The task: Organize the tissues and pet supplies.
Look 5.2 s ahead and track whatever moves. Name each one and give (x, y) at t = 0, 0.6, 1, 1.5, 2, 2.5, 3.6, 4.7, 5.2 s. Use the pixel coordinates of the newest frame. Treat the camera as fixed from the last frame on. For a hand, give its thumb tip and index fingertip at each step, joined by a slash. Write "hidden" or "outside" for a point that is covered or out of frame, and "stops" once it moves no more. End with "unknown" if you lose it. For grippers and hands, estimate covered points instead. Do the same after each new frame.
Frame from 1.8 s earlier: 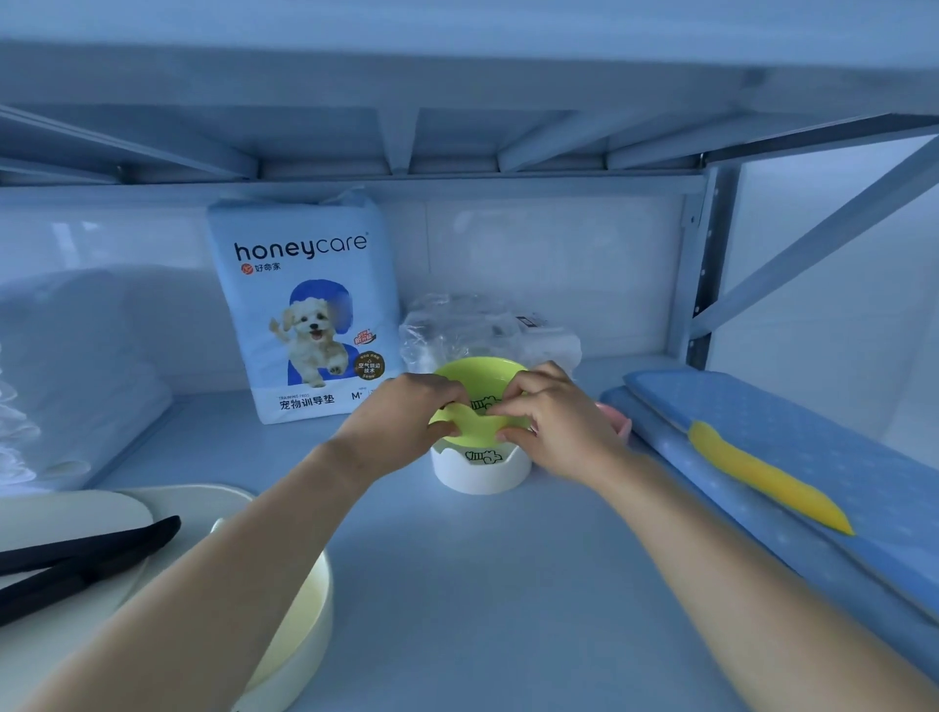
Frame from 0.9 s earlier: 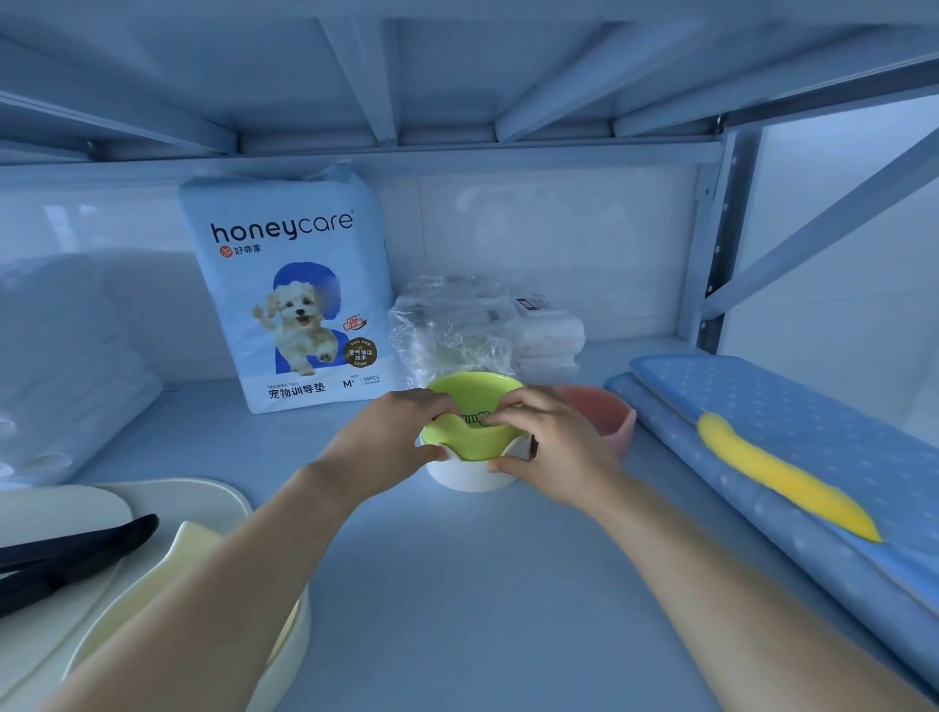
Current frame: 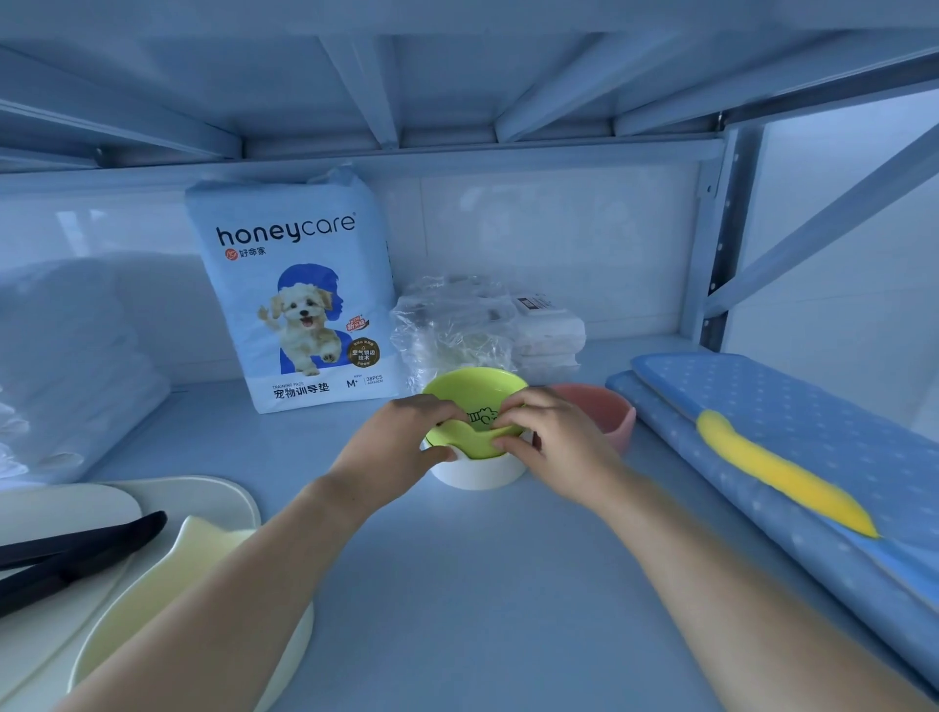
cream pet bowl: (183, 609) (183, 609) (183, 609) (190, 660) (251, 627) (261, 625) (394, 540) (615, 353) (602, 385)
left hand: (457, 450)/(466, 422) (416, 450)/(425, 407) (278, 530)/(292, 490) (174, 576)/(237, 522) (325, 526)/(353, 505) (316, 579)/(335, 565) (387, 559)/(406, 527) (585, 375)/(594, 349) (571, 391)/(576, 372)
right hand: (496, 445)/(497, 432) (472, 445)/(475, 415) (310, 535)/(300, 499) (292, 550)/(279, 548) (364, 602)/(338, 558) (348, 622)/(361, 574) (448, 552)/(438, 520) (634, 375)/(616, 351) (612, 403)/(595, 383)

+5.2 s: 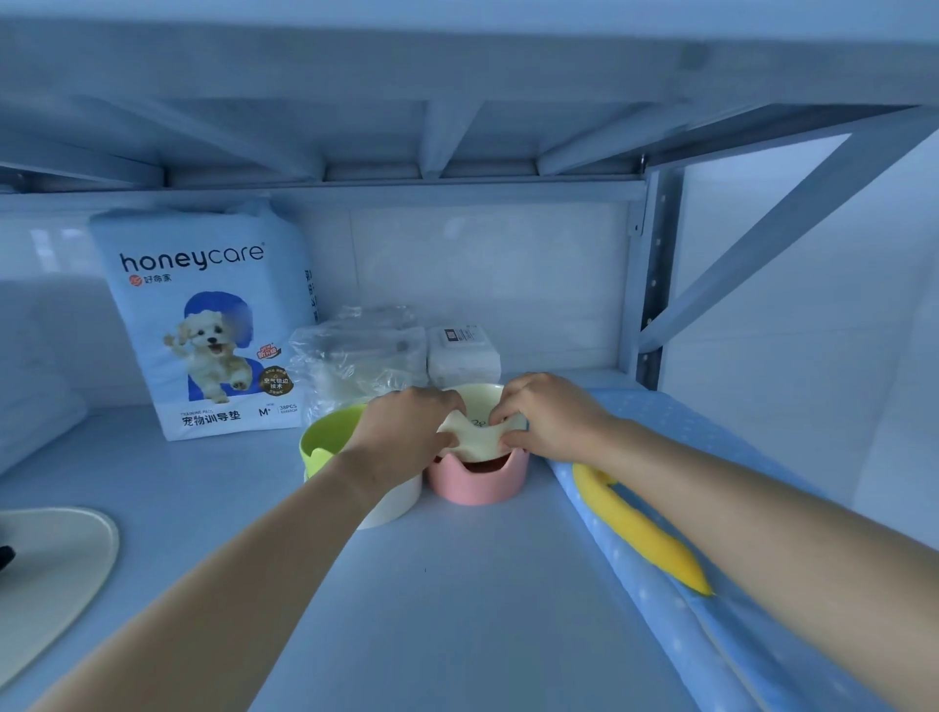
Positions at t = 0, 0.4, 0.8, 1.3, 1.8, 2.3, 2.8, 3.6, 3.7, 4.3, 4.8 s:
green pet bowl: (337, 437) (337, 437) (337, 437) (337, 437) (382, 442) (359, 448) (358, 443) (359, 447) (359, 446) (360, 447) (322, 461)
left hand: (453, 428)/(463, 408) (457, 432)/(467, 407) (459, 439)/(474, 408) (451, 474)/(471, 424) (402, 478)/(411, 427) (342, 499)/(351, 448) (340, 502)/(335, 474) (335, 499)/(340, 447) (335, 498)/(340, 449) (342, 494)/(350, 429) (233, 494)/(232, 435)
right hand: (496, 440)/(484, 419) (499, 437)/(487, 426) (498, 442)/(487, 432) (494, 462)/(491, 436) (474, 434)/(474, 416) (372, 478)/(359, 441) (376, 483)/(369, 466) (367, 477)/(372, 456) (369, 499)/(370, 455) (358, 488)/(357, 449) (258, 482)/(262, 451)

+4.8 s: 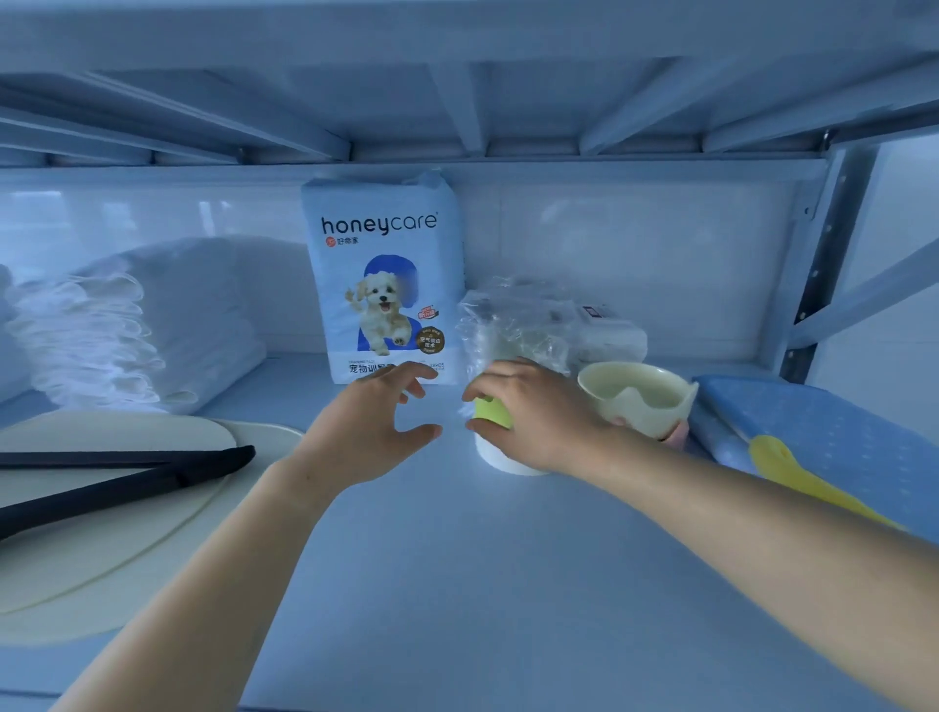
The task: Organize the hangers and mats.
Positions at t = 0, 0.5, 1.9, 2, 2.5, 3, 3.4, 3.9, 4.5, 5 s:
green pet bowl: (494, 411) (534, 403) stops
black hangers: (95, 484) (95, 484) (53, 478) (54, 478) (57, 478) (64, 483) (77, 486) (155, 483) (310, 511) (322, 515)
left hand: (439, 426)/(436, 376) (219, 515)/(232, 469) (44, 502)/(64, 491) (46, 499)/(64, 489) (39, 523)/(49, 509) (43, 529)/(45, 521) (40, 543)/(48, 533) (85, 557)/(92, 547) (286, 626)/(299, 599) (264, 639)/(274, 609)
right hand: (463, 417)/(461, 392) (251, 495)/(250, 476) (135, 489)/(138, 452) (136, 488)/(140, 451) (140, 493)/(149, 445) (136, 504)/(157, 445) (135, 524)/(156, 458) (184, 541)/(215, 481) (392, 639)/(417, 535) (404, 657)/(446, 576)

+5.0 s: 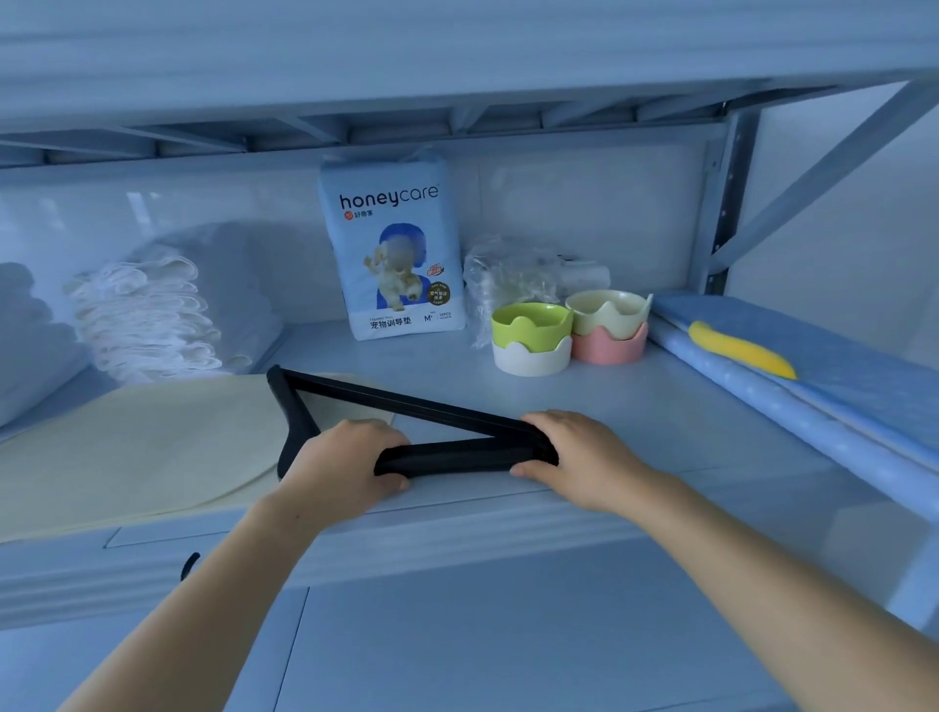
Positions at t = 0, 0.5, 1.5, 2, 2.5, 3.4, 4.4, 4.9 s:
black hangers: (389, 430) (582, 359) outside outside outside (926, 362) outside outside
left hand: (410, 474)/(408, 459) (590, 412)/(589, 396) (913, 398)/(925, 381) (937, 394)/(916, 382) (919, 402)/(902, 384) (897, 394)/(906, 358) (716, 498)/(709, 472) (457, 533)/(456, 513)
right hand: (506, 462)/(517, 422) (720, 431)/(738, 409) outside outside outside outside (764, 467)/(742, 432) (499, 503)/(484, 476)

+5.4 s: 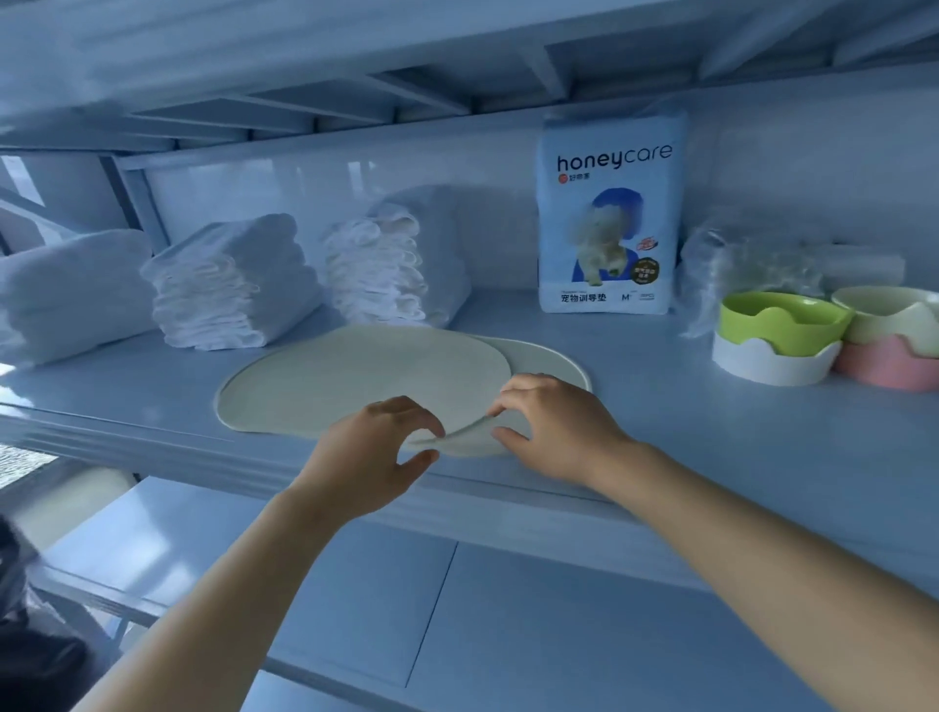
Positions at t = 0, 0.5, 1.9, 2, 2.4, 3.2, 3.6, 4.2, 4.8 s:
beige oval mats: (399, 385) (406, 388) (449, 404) (449, 403) (442, 404) (407, 407) (387, 415) (387, 414) (381, 402)
left hand: (435, 448)/(443, 435) (431, 431)/(434, 428) (514, 453)/(505, 446) (542, 459)/(521, 448) (588, 439)/(599, 424) (492, 382)/(497, 348) (346, 396)/(351, 357) (283, 415)/(293, 386) (266, 462)/(300, 421)
right hand: (490, 424)/(486, 409) (456, 456)/(455, 421) (569, 440)/(566, 454) (577, 454)/(558, 448) (646, 441)/(622, 420) (558, 415)/(548, 373) (424, 394)/(424, 369) (350, 414)/(361, 401) (327, 427)/(342, 422)

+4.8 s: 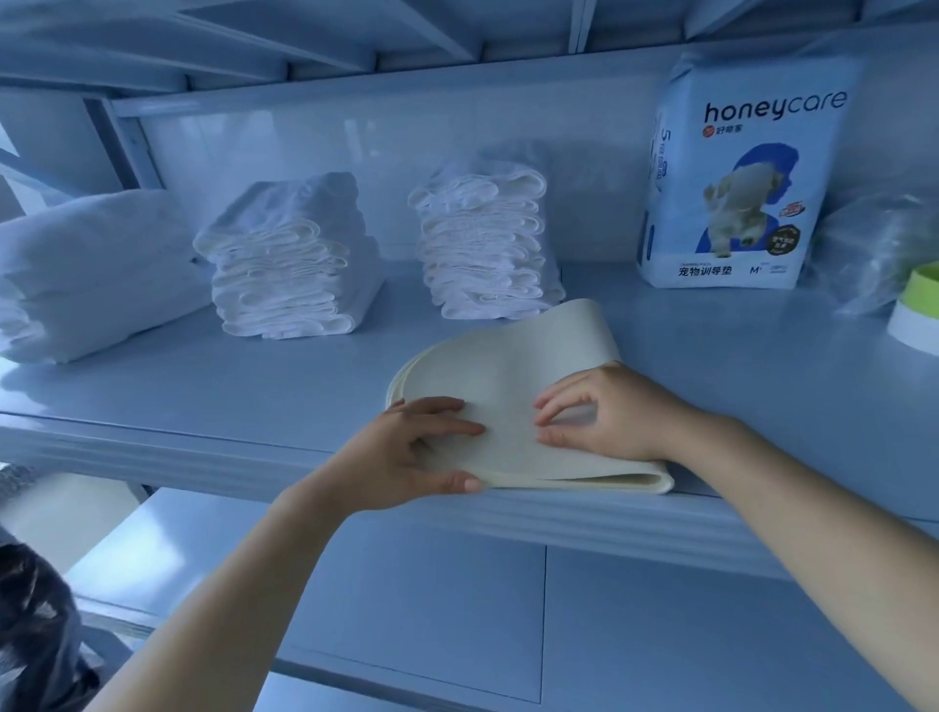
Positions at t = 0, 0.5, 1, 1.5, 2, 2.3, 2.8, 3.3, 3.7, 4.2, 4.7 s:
left hand: (479, 489)/(489, 430) (481, 469)/(494, 425) (484, 473)/(493, 446) (480, 460)/(495, 445) (485, 471)/(489, 453) (482, 469)/(490, 447) (475, 447)/(487, 432) (480, 465)/(488, 438) (485, 466)/(485, 441) (469, 446)/(481, 429) (453, 449)/(473, 446)
right hand: (531, 438)/(534, 429) (521, 496)/(509, 432) (523, 486)/(516, 444) (523, 479)/(516, 441) (524, 476)/(526, 455) (522, 476)/(526, 453) (511, 469)/(517, 441) (507, 475)/(512, 444) (516, 467)/(517, 442) (526, 438)/(535, 447) (521, 449)/(527, 439)

